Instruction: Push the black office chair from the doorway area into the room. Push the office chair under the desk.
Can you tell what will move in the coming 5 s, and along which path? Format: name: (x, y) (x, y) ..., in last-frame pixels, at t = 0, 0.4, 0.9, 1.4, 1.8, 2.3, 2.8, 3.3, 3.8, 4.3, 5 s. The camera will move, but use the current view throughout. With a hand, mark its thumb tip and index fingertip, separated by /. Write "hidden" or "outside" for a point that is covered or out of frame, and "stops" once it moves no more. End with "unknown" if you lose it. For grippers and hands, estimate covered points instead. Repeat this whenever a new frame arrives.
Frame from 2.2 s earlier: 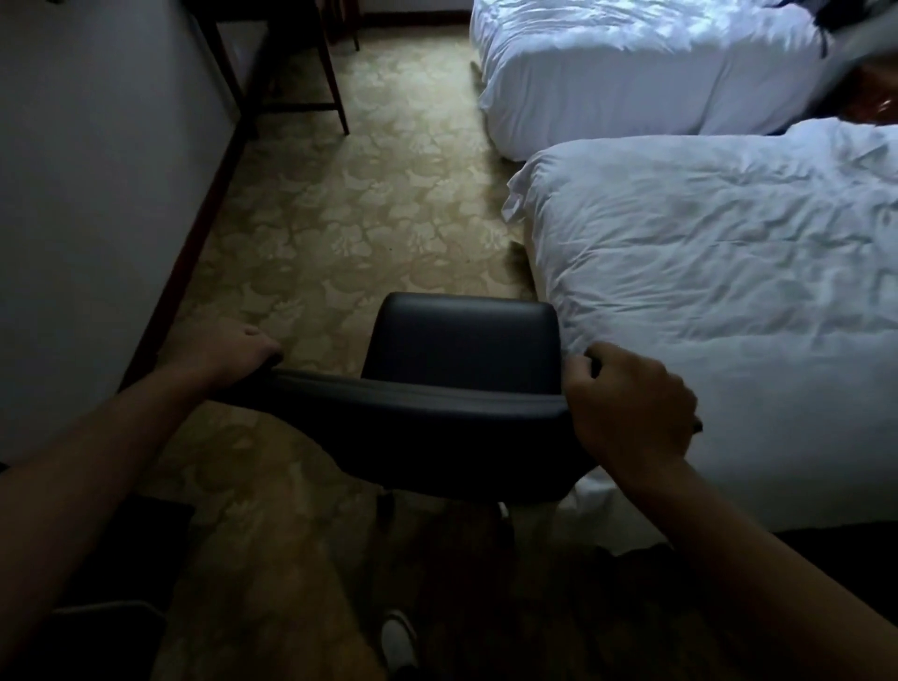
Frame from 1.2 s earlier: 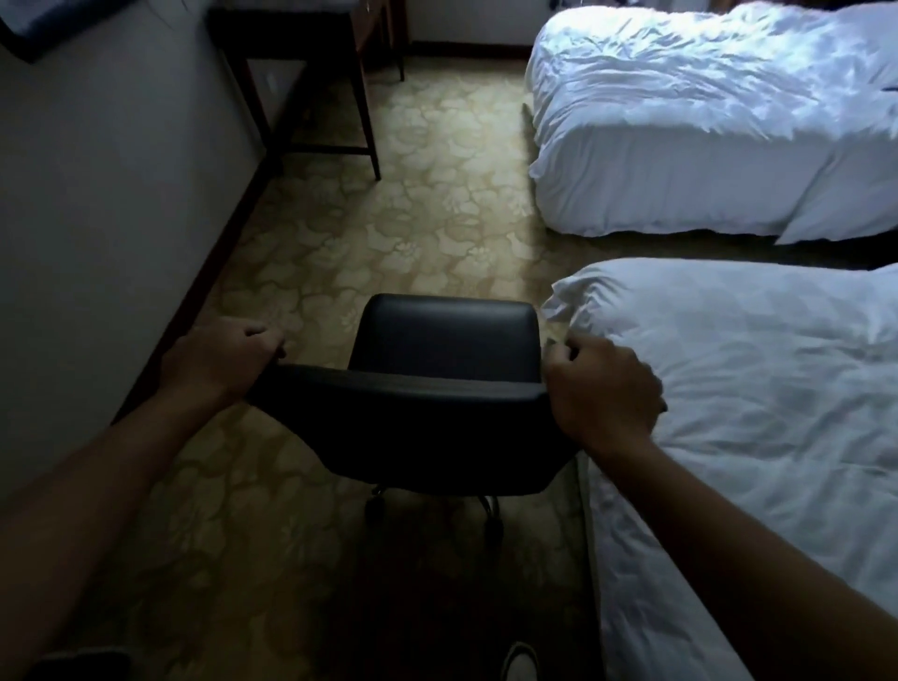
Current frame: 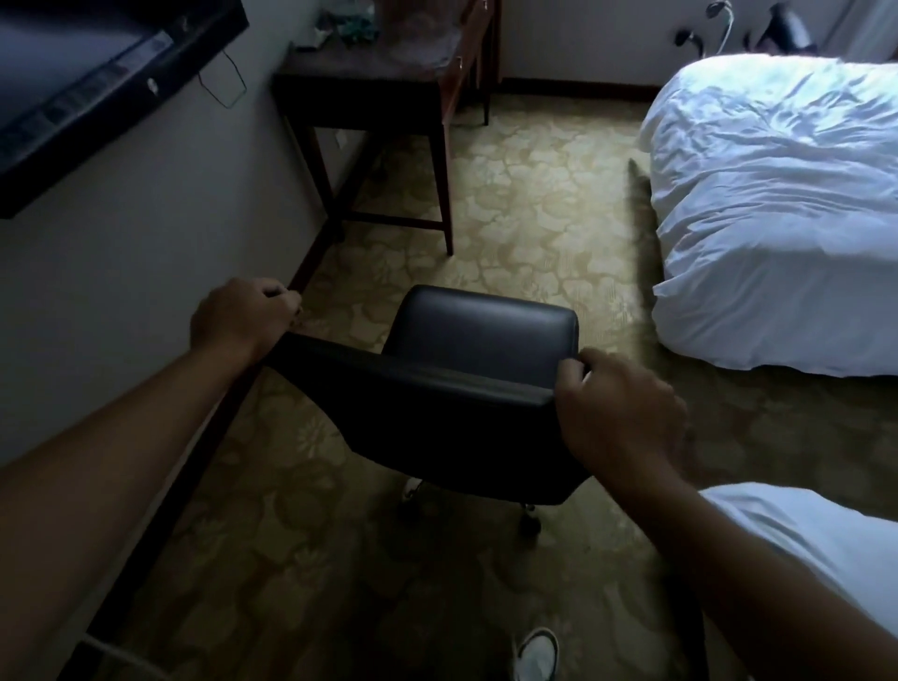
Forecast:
black office chair: (463, 400) (444, 278) (400, 202) (433, 159) (499, 117) (593, 65) (607, 32) outside outside outside outside
left hand: (296, 295)/(301, 312) (289, 212)/(294, 226) (321, 124)/(324, 144) (391, 69)/(385, 91) (466, 42)/(462, 67) (560, 18)/(556, 42) outside/(624, 20) outside outside outside outside
right hand: (576, 359)/(578, 394) (492, 269)/(502, 299) (509, 183)/(499, 200) (556, 145)/(550, 143) (612, 54)/(616, 75) (689, 1)/(688, 23) outside outside outside outside outside

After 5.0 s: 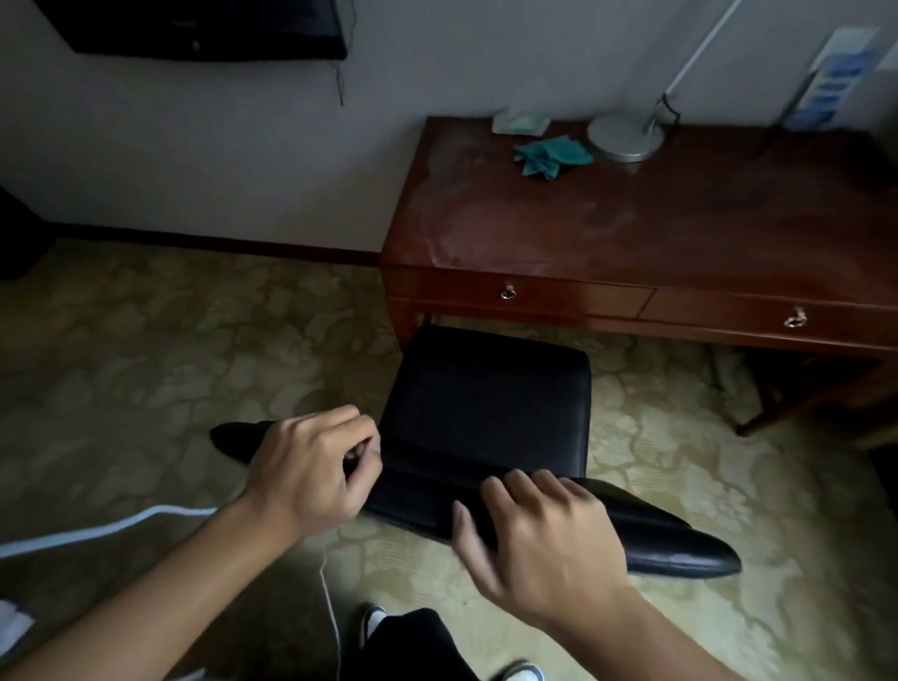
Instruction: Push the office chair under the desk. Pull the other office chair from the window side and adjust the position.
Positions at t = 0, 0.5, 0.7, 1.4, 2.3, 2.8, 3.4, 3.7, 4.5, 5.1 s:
black office chair: (480, 449) (537, 396) (557, 360) (557, 250) (549, 244) (532, 238) (543, 262) (589, 278) hidden hidden
left hand: (370, 441)/(367, 456) (456, 374)/(449, 394) (472, 336)/(453, 355) (483, 205)/(470, 229) (476, 186)/(465, 211) (468, 176)/(455, 200) (494, 205)/(486, 222) (734, 191)/(710, 210) unknown
right hand: (462, 499)/(506, 525) (552, 400)/(592, 432) (547, 363)/(586, 390) (560, 204)/(578, 227) (555, 189)/(567, 217) (550, 184)/(561, 207) (598, 211)/(594, 227) (833, 208)/(811, 228) unknown

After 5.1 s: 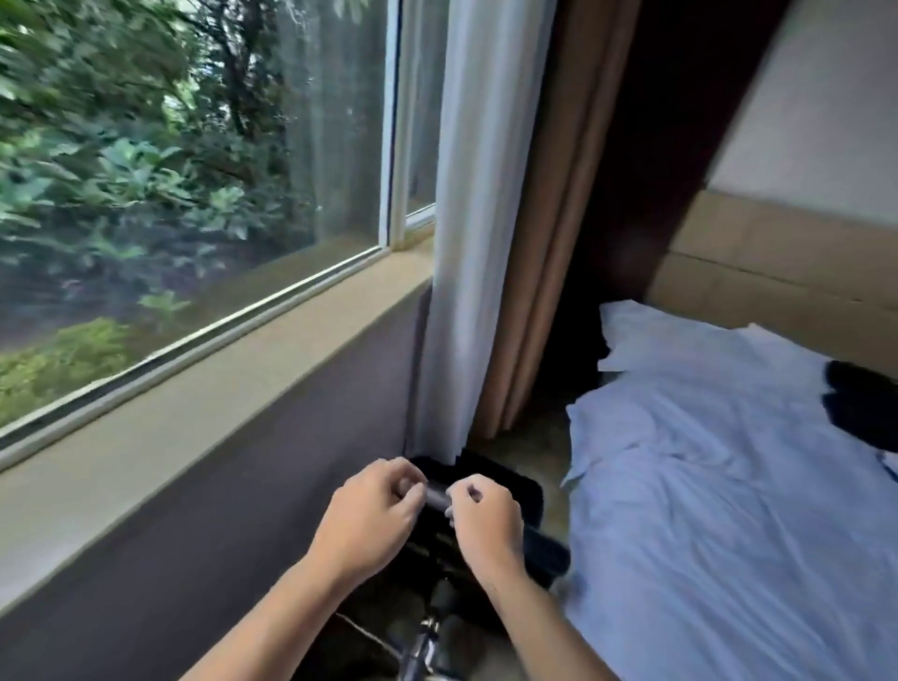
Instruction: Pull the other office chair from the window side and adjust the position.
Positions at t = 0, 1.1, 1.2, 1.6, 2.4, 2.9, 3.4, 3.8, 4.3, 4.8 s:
black office chair with worn seat: (470, 541) (463, 516) (461, 515) (461, 521) (446, 578) (432, 625) (429, 675) outside outside outside
left hand: (418, 486)/(425, 489) (440, 642)/(420, 636) (436, 641)/(421, 635) (432, 646)/(420, 643) outside outside outside outside outside outside
right hand: (458, 492)/(446, 509) (495, 549)/(498, 513) (496, 551)/(498, 516) (497, 549)/(498, 521) (481, 603)/(483, 571) outside/(461, 635) outside outside outside outside

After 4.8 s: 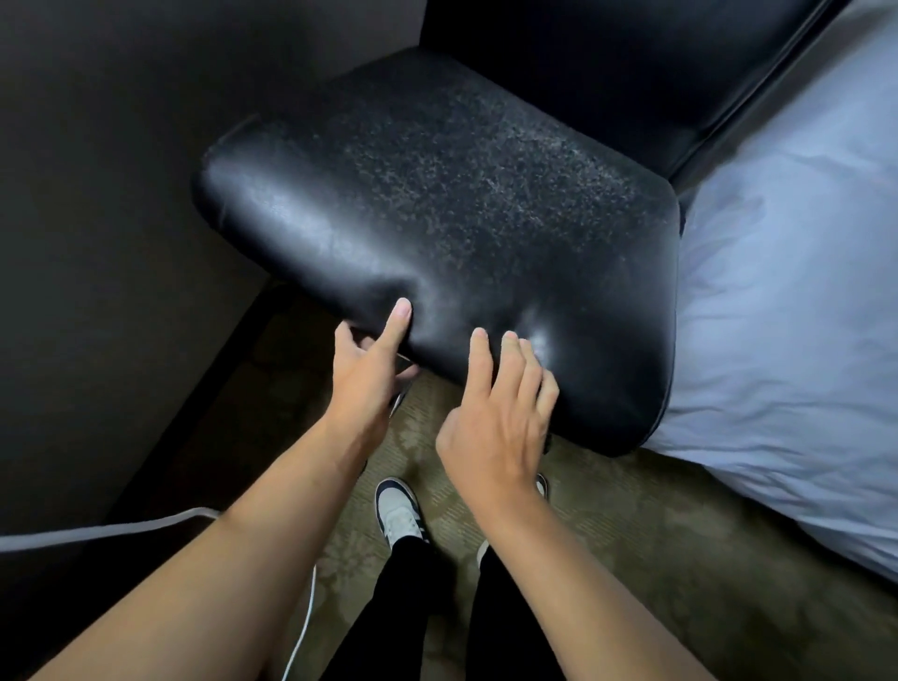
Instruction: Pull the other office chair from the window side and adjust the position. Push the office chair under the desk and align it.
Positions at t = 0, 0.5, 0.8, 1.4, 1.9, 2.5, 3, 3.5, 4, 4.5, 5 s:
black office chair with worn seat: (477, 211) (465, 237) (468, 264) (443, 323) (480, 276) (480, 276) (477, 272) (467, 356) (480, 444) (510, 601) outside
left hand: (412, 304)/(390, 310) (377, 339)/(370, 337) (336, 395)/(336, 391) (292, 496)/(301, 483) (264, 437)/(281, 412) unknown
right hand: (478, 406)/(490, 333) (448, 434)/(465, 349) (427, 477)/(413, 394) (392, 526)/(386, 462) (322, 463)/(310, 383) unknown

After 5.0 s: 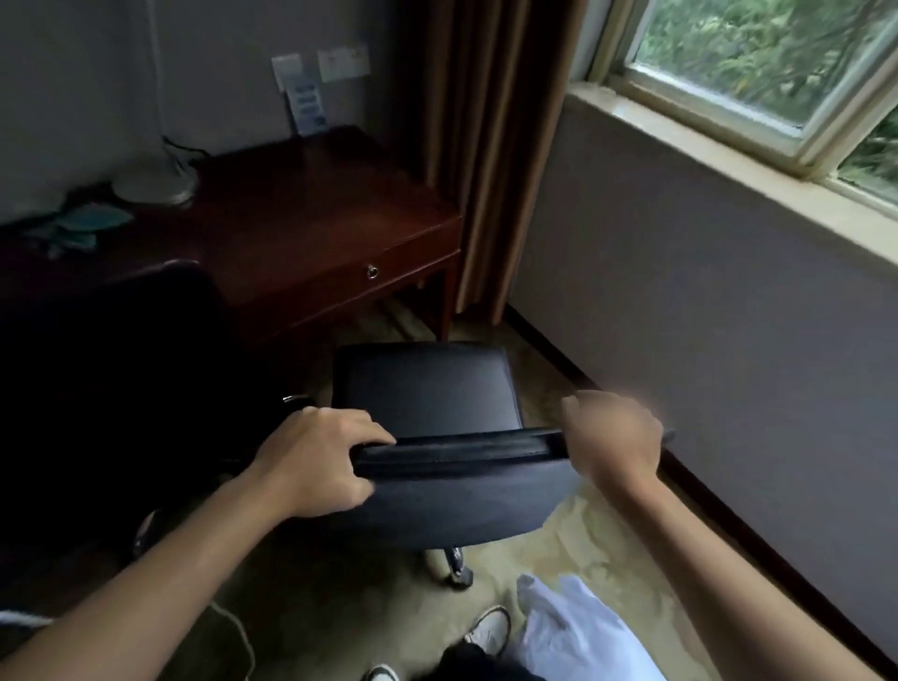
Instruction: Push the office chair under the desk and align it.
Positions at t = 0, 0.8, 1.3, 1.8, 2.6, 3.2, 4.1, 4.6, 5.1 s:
black office chair with worn seat: (438, 456) (435, 448) (439, 447) (440, 444) (440, 418) (448, 427) (440, 391) (436, 386) (415, 373)
left hand: (371, 476)/(400, 437) (444, 460)/(455, 429) (506, 476)/(493, 437) (513, 458)/(503, 420) (503, 394)/(494, 372) (523, 439)/(518, 407) (495, 361)/(490, 342) (478, 338)/(476, 319) (435, 294)/(437, 282)
right hand: (575, 403)/(591, 433) (585, 336)/(607, 355) (593, 349)/(597, 364) (593, 335)/(604, 350) (568, 291)/(584, 301) (598, 324)/(622, 331) (577, 265)/(590, 278) (566, 243)/(584, 256) (517, 214)/(533, 228)

